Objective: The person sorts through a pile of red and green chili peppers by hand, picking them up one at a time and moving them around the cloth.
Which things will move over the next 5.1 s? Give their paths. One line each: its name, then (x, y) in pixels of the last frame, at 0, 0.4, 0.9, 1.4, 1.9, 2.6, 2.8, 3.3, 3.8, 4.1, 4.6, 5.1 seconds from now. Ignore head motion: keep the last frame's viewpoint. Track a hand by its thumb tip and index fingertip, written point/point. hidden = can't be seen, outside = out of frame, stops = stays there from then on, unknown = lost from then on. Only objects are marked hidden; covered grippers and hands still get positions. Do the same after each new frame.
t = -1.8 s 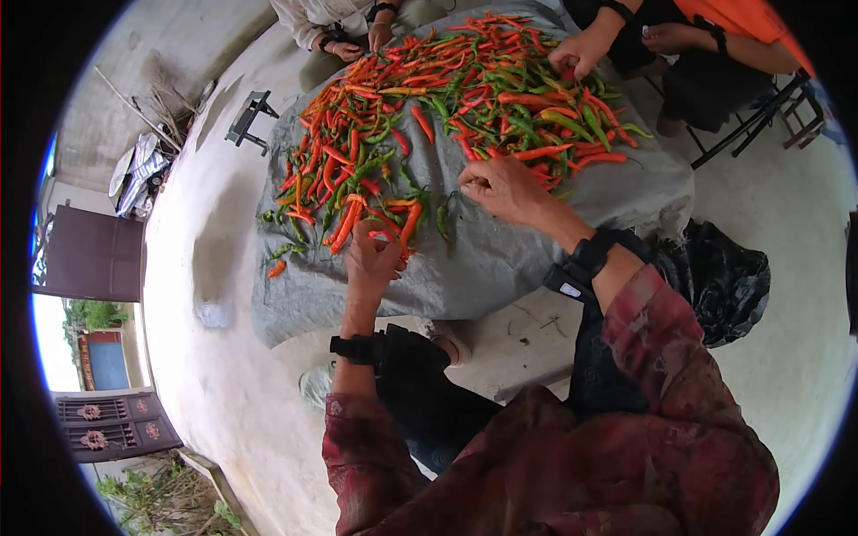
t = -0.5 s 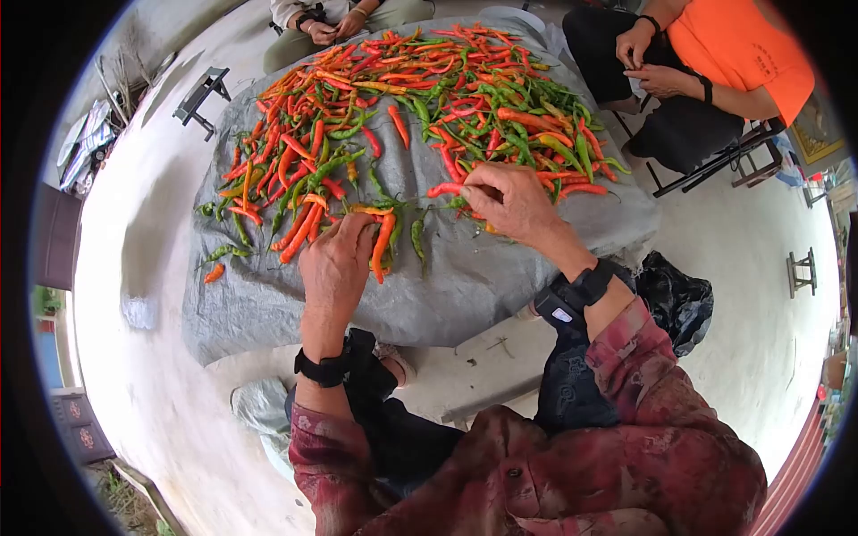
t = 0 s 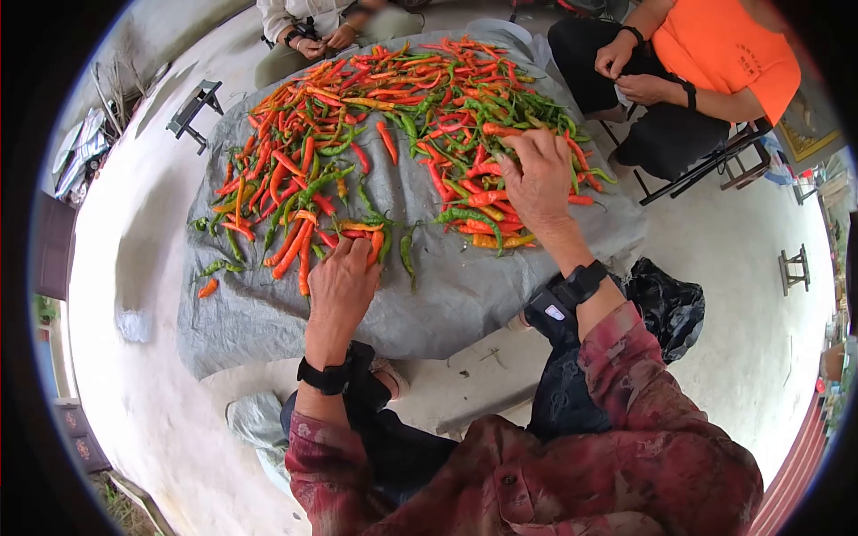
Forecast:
thick orange chili pepper: hidden hidden hidden hidden hidden hidden hidden (329, 213) (391, 192) (410, 202) (393, 234) (523, 134)
left hand: (379, 265)/(368, 248) (368, 271)/(360, 254) (363, 263)/(363, 256) (366, 261)/(365, 243) (357, 267)/(358, 249) (357, 257)/(364, 233) (359, 259)/(367, 237) (315, 228)/(316, 211) (368, 215)/(368, 200) (396, 222)/(395, 215) (351, 207)/(359, 214) (342, 208)/(350, 210)
right hand: (502, 159)/(508, 145) (531, 138)/(562, 126) (453, 127)/(484, 94) (346, 203)/(335, 152) (442, 169)/(463, 132) (390, 192)/(362, 161) (411, 219)/(375, 209) (443, 184)/(450, 155) (404, 205)/(413, 188) (402, 217)/(419, 205) (404, 251)/(418, 235) (515, 130)/(497, 134)

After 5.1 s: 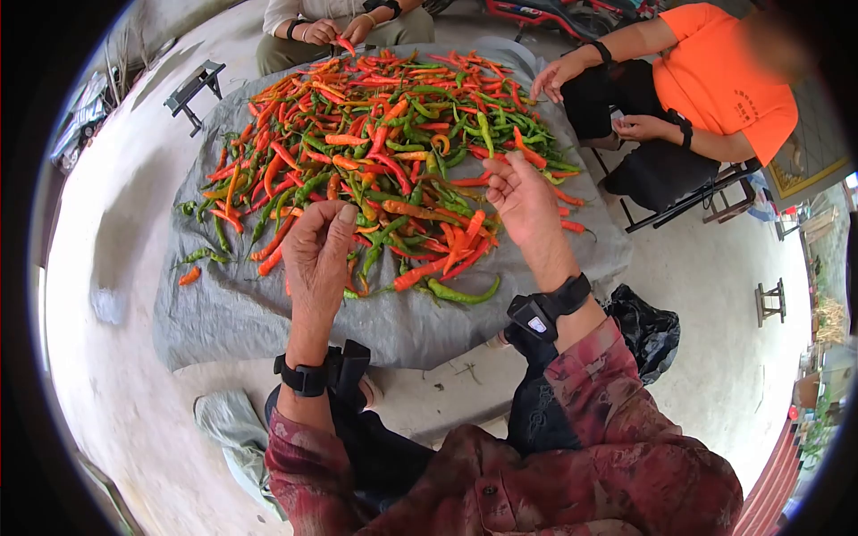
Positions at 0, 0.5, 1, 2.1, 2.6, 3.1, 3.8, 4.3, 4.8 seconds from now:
olive green chili pepper: hidden hidden (411, 217) (485, 161) hidden hidden hidden hidden hidden
olive green chili pepper: hidden hidden hidden hidden (410, 218) (431, 200) hidden hidden hidden
slender green chili pepper: hidden hidden hidden (419, 295) (419, 295) (419, 295) (419, 295) (394, 256) hidden
left hand: (348, 209)/(355, 212) (379, 235)/(377, 228) (380, 222)/(370, 205) (393, 229)/(392, 229) (415, 253)/(417, 244) (378, 235)/(372, 206) (364, 234)/(363, 224) (370, 218)/(372, 218) (339, 216)/(343, 220)
right hand: (521, 151)/(502, 152) (447, 191)/(458, 176) (414, 230)/(414, 204) (514, 148)/(505, 152) (484, 164)/(471, 153) (430, 204)/(429, 187) (790, 380)/(776, 412) (401, 256)/(405, 267) (519, 148)/(496, 154)

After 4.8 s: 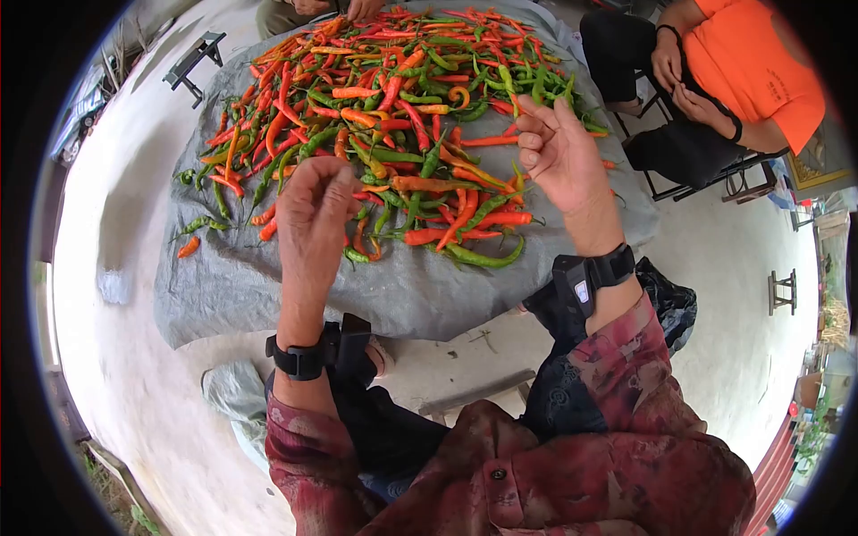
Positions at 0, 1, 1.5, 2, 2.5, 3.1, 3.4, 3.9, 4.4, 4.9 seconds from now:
long dark green chili pepper: hidden (447, 136) (431, 128) (444, 158) (454, 173) (464, 115) (487, 135) (550, 113) hidden hidden
light green chili pepper: hidden hidden hidden hidden hidden hidden hidden hidden (411, 147) (429, 153)
left hand: (345, 169)/(351, 173) (415, 192)/(407, 181) (423, 186)/(410, 178) (430, 187)/(421, 172) (433, 209)/(433, 187) (431, 154)/(422, 140) (459, 194)/(451, 176) (468, 228)/(460, 216) (383, 176)/(383, 175) (446, 223)/(438, 213)
right hand: (553, 98)/(526, 104) (448, 143)/(437, 172) (389, 305)/(376, 258) (390, 331)/(376, 316) (378, 340)/(369, 313) (500, 123)/(480, 139) (469, 148)/(460, 165) (533, 114)/(531, 134) (503, 128)/(489, 143) (434, 181)/(439, 194)

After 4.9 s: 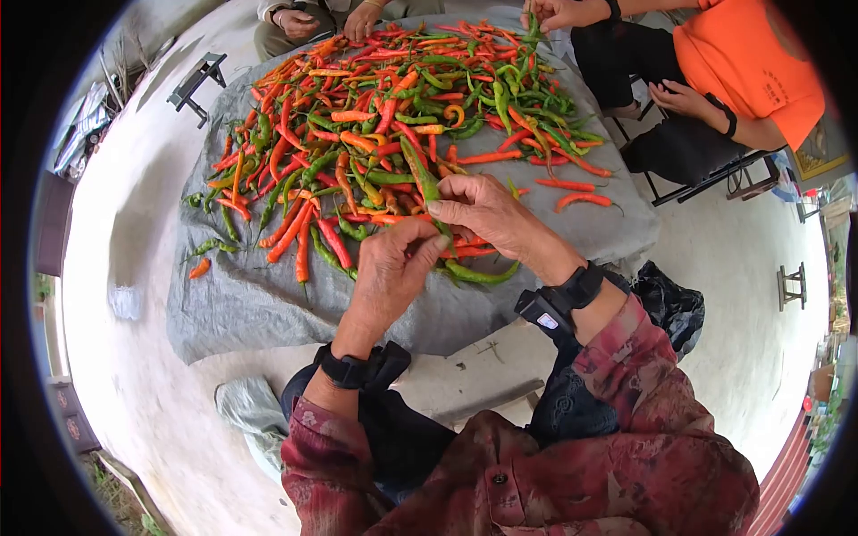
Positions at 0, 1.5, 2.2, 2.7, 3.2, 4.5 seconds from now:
orange-red chili pepper: hidden (520, 92) (531, 107) (531, 107) hidden hidden
plump orange chili pepper: hidden (479, 199) (442, 206) (456, 171) hidden hidden
left hand: (442, 244)/(434, 235) (367, 196)/(366, 195) (415, 207)/(411, 200) (390, 192)/(387, 175) (387, 208)/(384, 192) (383, 192)/(385, 189)
right hand: (428, 204)/(435, 216) (525, 112)/(505, 118) (444, 213)/(439, 193) (478, 198)/(483, 192) (453, 185)/(456, 172) (546, 117)/(558, 109)

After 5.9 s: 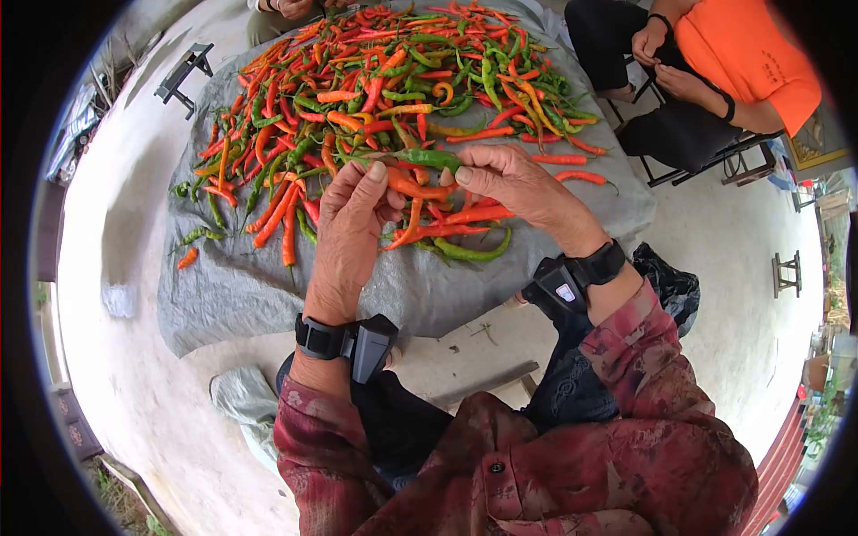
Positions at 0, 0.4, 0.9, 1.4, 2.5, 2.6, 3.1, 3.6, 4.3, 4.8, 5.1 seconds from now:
orange chili pepper: (416, 186) (430, 204) (433, 156) hidden hidden hidden hidden hidden hidden hidden hidden
yellow-orange chili pepper: hidden hidden hidden hidden (502, 105) (532, 80) hidden hidden hidden hidden hidden
long yellow-green chili pepper: hidden hidden hidden hidden (460, 127) (460, 127) (460, 127) (468, 119) (426, 173) (424, 192) (422, 207)
long orange chili pepper: hidden hidden hidden hidden (498, 192) (498, 192) (498, 192) (498, 192) (487, 183) (480, 179) (481, 148)
left hand: (370, 161)/(389, 166) (390, 180)/(400, 170) (376, 169)/(397, 163) (409, 192)/(416, 185) (422, 188)/(422, 195) (416, 187)/(418, 195) (419, 201)/(418, 201) (423, 200)/(418, 196) (379, 162)/(393, 163) (381, 176)/(392, 171) (394, 169)/(399, 180)
right hand: (450, 171)/(460, 191) (530, 92)/(502, 102) (439, 192)/(461, 183) (496, 175)/(502, 151) (539, 93)/(532, 96) (575, 85)/(562, 88) (474, 148)/(467, 127) (490, 145)/(495, 141) (487, 196)/(465, 169) (514, 170)/(501, 155) (528, 127)/(520, 110)

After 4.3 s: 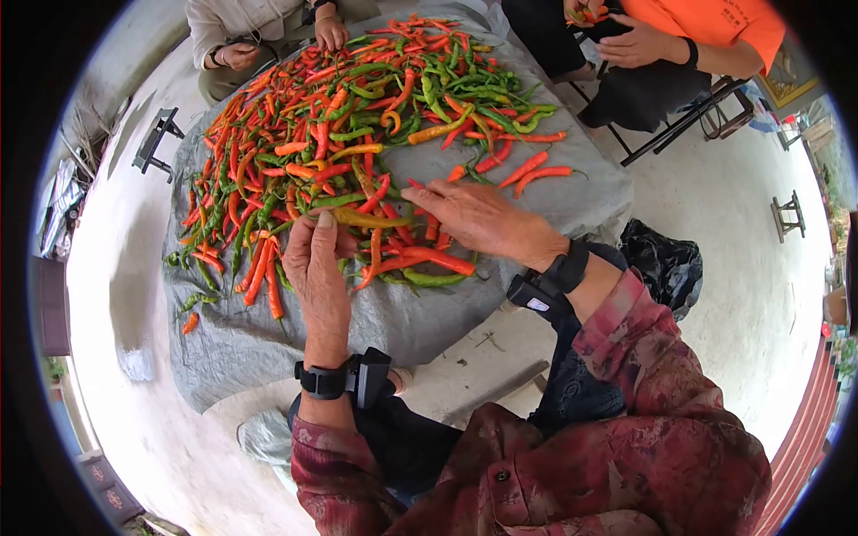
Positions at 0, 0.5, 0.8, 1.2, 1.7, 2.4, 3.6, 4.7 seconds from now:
long yellow-green chili pepper: (367, 218) (364, 240) (362, 257) (360, 278) (379, 259) (393, 267) (387, 245) hidden
long orange chili pepper: (423, 217) (423, 210) (410, 183) (391, 144) (369, 207) (395, 231) (485, 95) (493, 106)
small orange-red chili pepper: hidden hidden hidden (399, 207) (422, 195) (495, 113) hidden hidden
left hand: (325, 216)/(340, 212) (331, 228)/(342, 219) (338, 221)/(347, 229) (352, 217)/(371, 222) (372, 207)/(377, 206) (387, 208)/(392, 217) (337, 202)/(367, 199) (366, 208)/(366, 194)
right hand: (446, 218)/(418, 197) (465, 188)/(448, 176) (467, 142)/(456, 126) (410, 151)/(400, 157) (394, 235)/(400, 219) (517, 101)/(504, 107) (504, 91)/(495, 95) (464, 113)/(457, 122)

